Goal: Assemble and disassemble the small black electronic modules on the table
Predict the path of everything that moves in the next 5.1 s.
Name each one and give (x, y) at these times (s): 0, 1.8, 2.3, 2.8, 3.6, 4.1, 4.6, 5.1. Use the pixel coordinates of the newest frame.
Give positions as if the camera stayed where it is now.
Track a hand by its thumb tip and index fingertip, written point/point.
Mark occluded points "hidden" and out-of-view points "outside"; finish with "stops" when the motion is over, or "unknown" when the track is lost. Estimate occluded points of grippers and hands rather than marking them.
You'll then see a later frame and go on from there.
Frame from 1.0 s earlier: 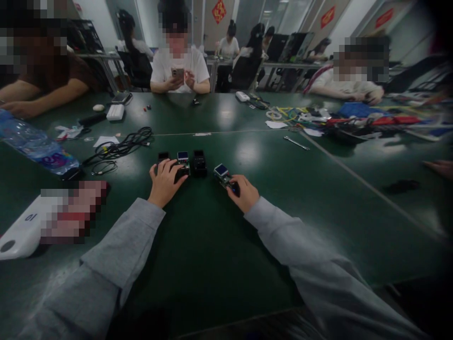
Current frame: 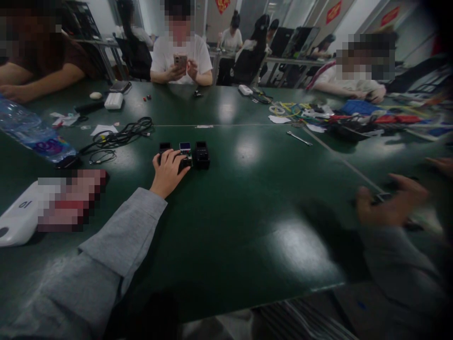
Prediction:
black plastic module casing: (202, 155) hidden hidden (330, 179) (204, 141) stops
left hand: (188, 167)/(186, 158) (188, 166)/(187, 158) (187, 166)/(187, 157) (188, 167)/(188, 158) (190, 168)/(190, 159) (180, 158)/(183, 153) (171, 154)/(165, 147) (174, 157)/(162, 146)

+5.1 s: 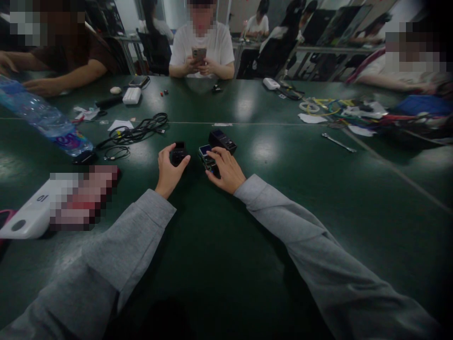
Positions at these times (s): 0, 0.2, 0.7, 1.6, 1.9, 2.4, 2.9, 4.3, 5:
small circuit board with screen: (209, 159) (209, 159) (208, 158) (209, 158) (216, 166) (306, 198) outside stops
left hand: (187, 158)/(175, 145) (187, 158)/(176, 145) (187, 158)/(178, 146) (188, 158)/(178, 146) (187, 158)/(179, 146) (187, 159)/(180, 147) (189, 161)/(181, 149) (169, 152)/(173, 151) unknown
right hand: (208, 172)/(206, 153) (207, 172)/(205, 154) (206, 173)/(204, 156) (210, 171)/(207, 155) (215, 179)/(214, 166) unknown

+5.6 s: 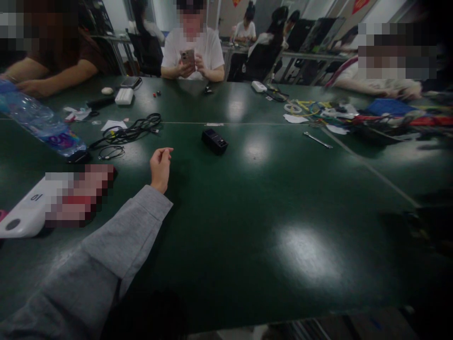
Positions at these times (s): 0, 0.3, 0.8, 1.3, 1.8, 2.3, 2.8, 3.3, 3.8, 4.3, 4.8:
black plastic module casing: (214, 141) (214, 141) (214, 141) (213, 141) (215, 146) (211, 154) (213, 154) (221, 150) (217, 158) (217, 158) (232, 146)
black plastic module casing: hidden hidden (223, 176) (189, 160) (191, 159) (190, 157) (190, 156) (183, 152) (182, 158) (182, 158) (172, 146)
left hand: (168, 151)/(172, 150) (168, 151)/(172, 150) (180, 153)/(182, 151) (197, 164)/(189, 147) (202, 176)/(192, 148) (201, 172)/(192, 147) (195, 170)/(194, 150) (176, 164)/(178, 150) (171, 166)/(177, 153) (174, 168)/(178, 153) (172, 157)/(168, 142)

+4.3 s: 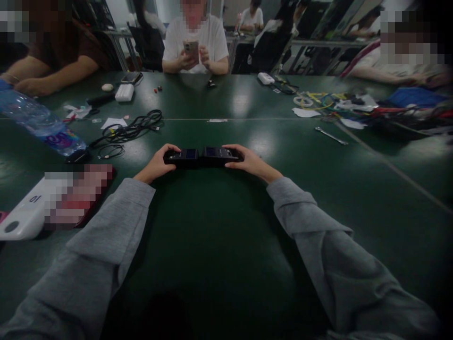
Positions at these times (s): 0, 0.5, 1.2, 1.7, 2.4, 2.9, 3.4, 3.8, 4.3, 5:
small circuit board with screen: hidden hidden hidden hidden (222, 141) (208, 151) (195, 162) stops
black plastic module casing: (219, 157) (235, 143) (210, 156) (215, 152) (225, 143) (194, 161) (285, 69) (247, 135) (241, 141) (242, 143)
black plastic module casing: (183, 158) (172, 144) stops
left hand: (175, 167)/(178, 152) (172, 156)/(167, 141) (212, 165)/(201, 146) (207, 158)/(197, 142) (195, 144)/(205, 145) (178, 142)/(203, 146) (179, 141)/(202, 144) (178, 143)/(202, 143) (180, 143)/(203, 143) (183, 144)/(204, 144)
right hand: (228, 166)/(223, 147) (233, 152)/(242, 140) (210, 168)/(215, 149) (212, 162)/(221, 149) (232, 139)/(225, 142) (192, 177)/(199, 153) (258, 114)/(301, 65) (242, 143)/(254, 128) (238, 150)/(246, 136) (194, 172)/(199, 146)

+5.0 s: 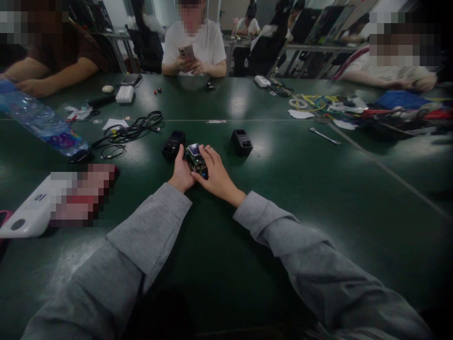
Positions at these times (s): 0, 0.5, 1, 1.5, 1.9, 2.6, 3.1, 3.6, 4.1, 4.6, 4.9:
small circuit board with screen: (196, 160) (196, 161) (216, 143) (216, 143) (219, 143) stops
black plastic module casing: (173, 144) (173, 144) (173, 144) (173, 144) (173, 144) (173, 144) (173, 144) (173, 144) (174, 144) (194, 149) (192, 150)
left hand: (184, 144)/(204, 144) (184, 144)/(204, 143) (191, 143)/(194, 139) (191, 143)/(198, 140) (188, 142)/(199, 139) (181, 141)/(203, 141) (181, 140)/(206, 144) (199, 147)/(205, 142) (179, 152)/(168, 138) (193, 168)/(196, 158) (186, 163)/(185, 149)
right hand: (196, 171)/(201, 145) (196, 173)/(193, 148) (211, 151)/(217, 132) (213, 152)/(217, 134) (216, 151)/(220, 133) (211, 148)/(211, 135) (198, 163)/(186, 150) (203, 153)/(203, 136) (198, 154)/(195, 143) (191, 157)/(193, 142) (196, 161)/(194, 143)

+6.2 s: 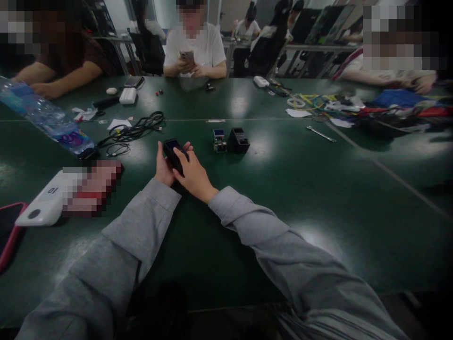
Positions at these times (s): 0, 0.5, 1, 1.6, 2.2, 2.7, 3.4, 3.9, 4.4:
small circuit board with screen: hidden (176, 155) (176, 155) (172, 153) (168, 143) (176, 142) stops
black plastic module casing: (176, 157) (194, 114) (199, 141) stops
left hand: (162, 139)/(188, 144) (165, 145)/(179, 142) (165, 144)/(181, 140) (162, 143)/(176, 138) (154, 134)/(171, 134) (167, 135)/(172, 132) (175, 137)/(177, 132) (190, 152)/(182, 133) (188, 156)/(183, 134)
right hand: (176, 170)/(174, 150) (190, 140)/(195, 116) (196, 150)/(200, 135) (196, 145)/(194, 134) (169, 150)/(168, 134) (174, 147)/(174, 135) (226, 158)/(227, 144) (242, 150)/(244, 136) (240, 151)/(244, 138)

